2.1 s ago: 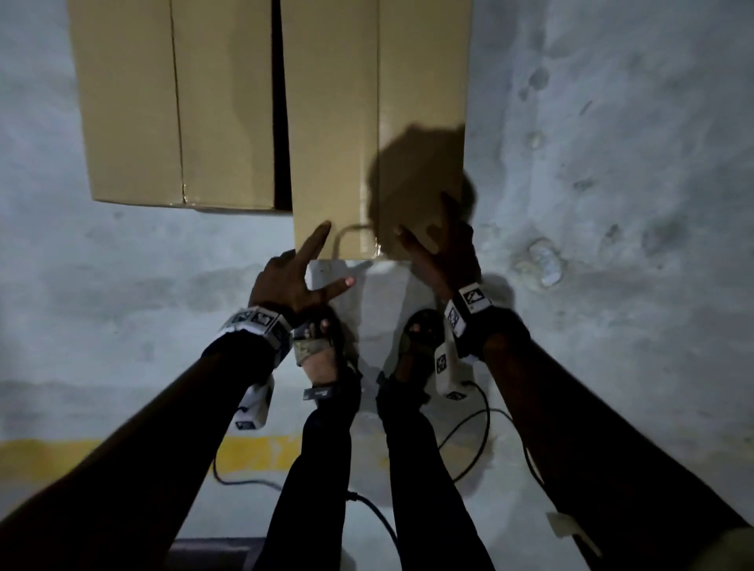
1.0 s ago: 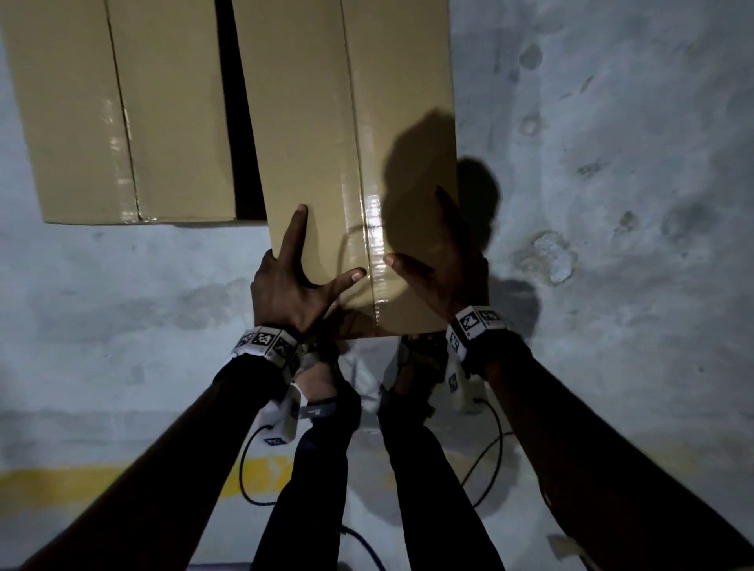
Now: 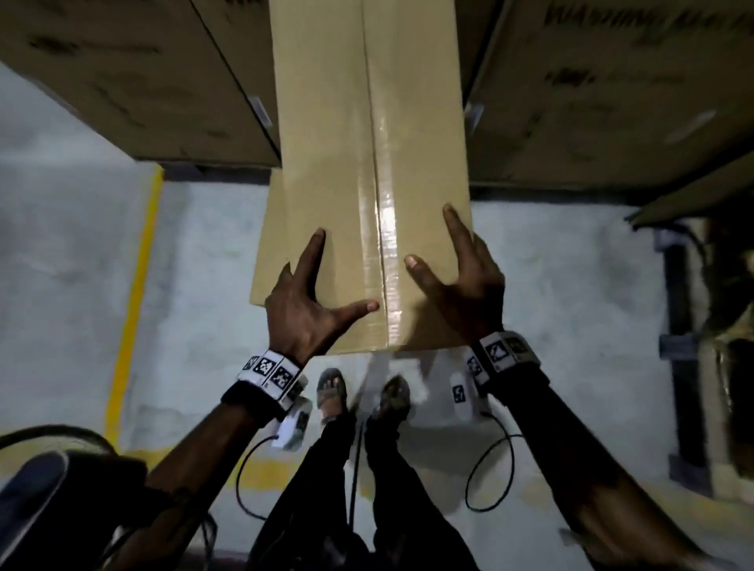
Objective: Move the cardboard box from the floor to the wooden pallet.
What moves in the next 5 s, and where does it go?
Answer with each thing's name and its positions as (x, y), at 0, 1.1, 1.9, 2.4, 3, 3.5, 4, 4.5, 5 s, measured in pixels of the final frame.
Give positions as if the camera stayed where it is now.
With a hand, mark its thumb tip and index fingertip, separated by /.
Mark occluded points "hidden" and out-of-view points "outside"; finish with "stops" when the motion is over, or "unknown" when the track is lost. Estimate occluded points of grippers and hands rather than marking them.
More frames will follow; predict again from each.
long taped cardboard box: (371, 165) hidden hidden outside outside outside outside outside outside
left hand: (377, 301)/(316, 228) outside outside outside outside outside outside outside outside
right hand: (413, 257)/(455, 205) outside outside outside outside outside outside outside outside

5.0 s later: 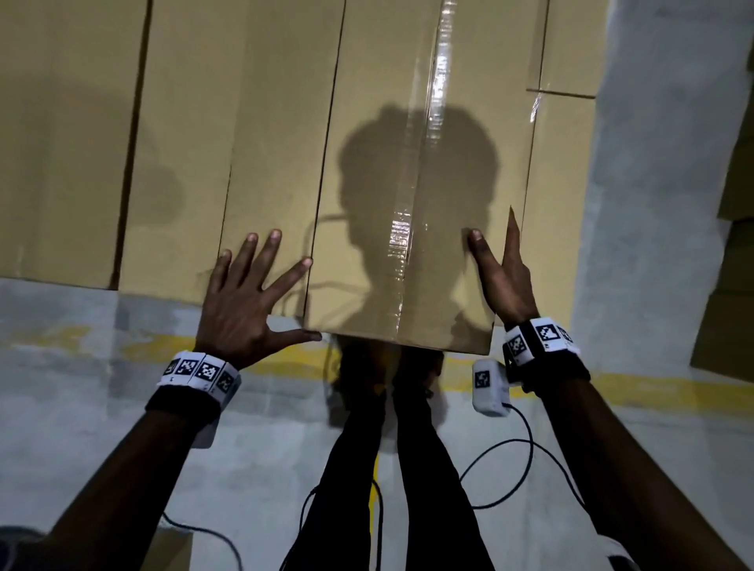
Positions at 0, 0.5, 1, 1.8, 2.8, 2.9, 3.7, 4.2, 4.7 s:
long taped cardboard box: (424, 159) (423, 154) (421, 152) (424, 141) (409, 137) (409, 137) (409, 137) (409, 137) hidden
left hand: (318, 334)/(303, 258) (315, 325)/(303, 259) (315, 321)/(304, 257) (313, 319)/(305, 259) (302, 356)/(293, 288) (313, 373)/(305, 302) outside outside outside
right hand: (478, 229)/(512, 203) (482, 222)/(516, 197) (479, 220)/(514, 194) (477, 219)/(511, 194) (492, 282)/(531, 239) (501, 286)/(534, 235) outside/(45, 377) outside outside

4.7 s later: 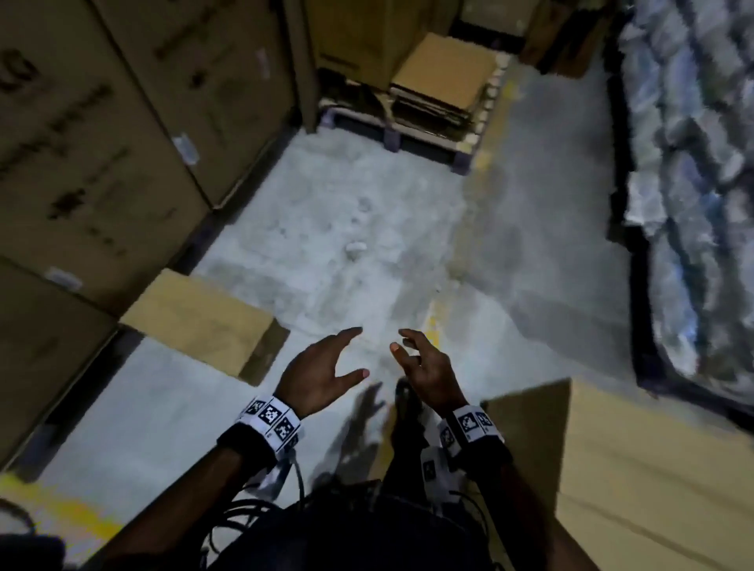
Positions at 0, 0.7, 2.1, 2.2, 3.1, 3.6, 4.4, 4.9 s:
long taped cardboard box: (206, 324) (206, 324) (209, 344) (211, 345) (198, 351) (115, 330) outside outside
left hand: (368, 370)/(361, 325) (249, 299)/(220, 291) (232, 338)/(206, 342) (231, 340)/(204, 342) (213, 324)/(184, 345) (140, 285)/(88, 318) outside unknown
right hand: (393, 347)/(398, 334) (273, 255)/(269, 249) (242, 319)/(233, 305) (241, 320)/(234, 305) (216, 313)/(203, 292) (128, 262)/(115, 244) outside outside

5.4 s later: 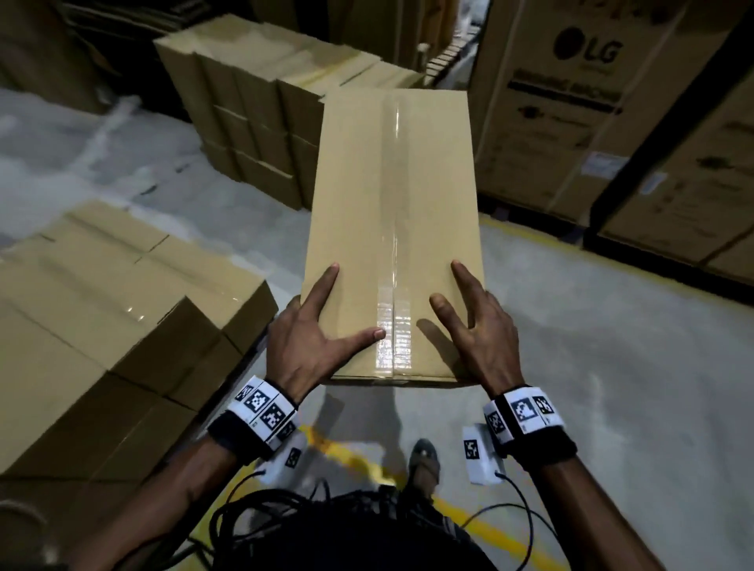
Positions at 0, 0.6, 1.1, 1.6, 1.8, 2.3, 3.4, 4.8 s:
long taped cardboard box: (395, 230) (325, 187) (223, 180) (201, 230) (195, 240) (176, 252) (188, 260) (196, 264)
left hand: (382, 329)/(331, 261) (362, 230)/(299, 209) (254, 190)/(198, 190) (215, 222)/(182, 236) (208, 233)/(178, 247) (209, 254)/(176, 263) (200, 297)/(164, 288) (196, 291)/(163, 283)
right hand: (442, 298)/(459, 261) (392, 183)/(384, 170) (261, 145)/(260, 142) (222, 195)/(222, 194) (216, 208)/(216, 207) (211, 229)/(208, 223) (235, 257)/(216, 231) (235, 256)/(212, 230)

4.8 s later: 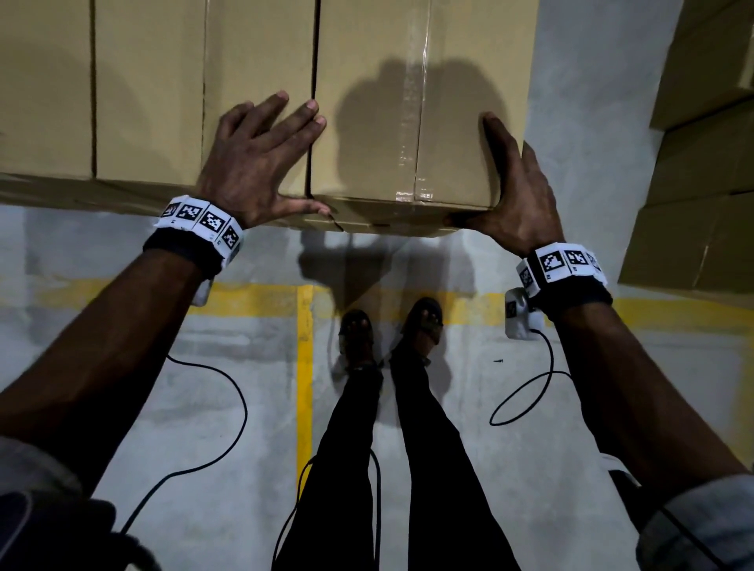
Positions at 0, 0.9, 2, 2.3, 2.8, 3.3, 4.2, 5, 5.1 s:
long taped cardboard box: (421, 100) (396, 14) stops
left hand: (326, 204)/(312, 115) (340, 290)/(316, 236) outside outside outside outside outside outside outside
right hand: (451, 219)/(496, 118) (495, 261)/(545, 156) outside outside outside outside outside outside outside

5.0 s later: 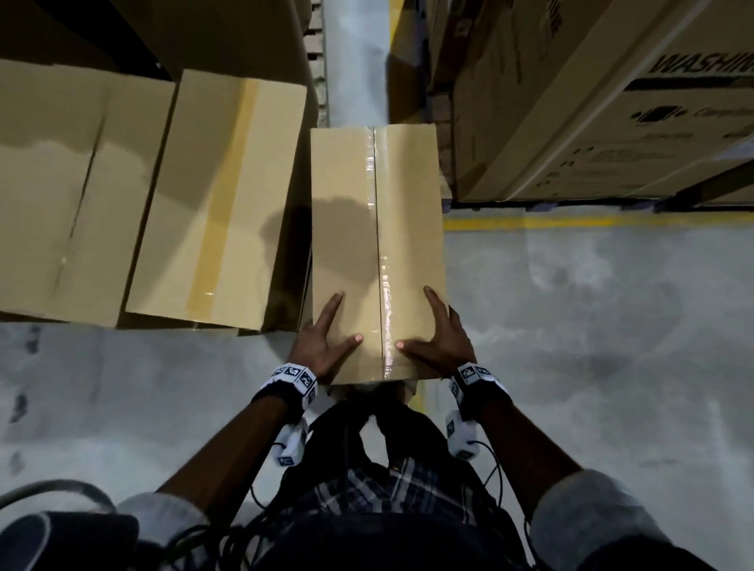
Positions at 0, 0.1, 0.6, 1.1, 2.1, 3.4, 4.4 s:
cardboard box with clear tape: (378, 250) (380, 250) (397, 239) (398, 43) outside hidden hidden
left hand: (366, 334)/(342, 290) (371, 333)/(343, 291) (406, 340)/(361, 283) (430, 270)/(331, 158) outside unknown
right hand: (398, 344)/(428, 288) (399, 344)/(431, 288) (424, 327)/(460, 273) (480, 249)/(546, 113) outside unknown

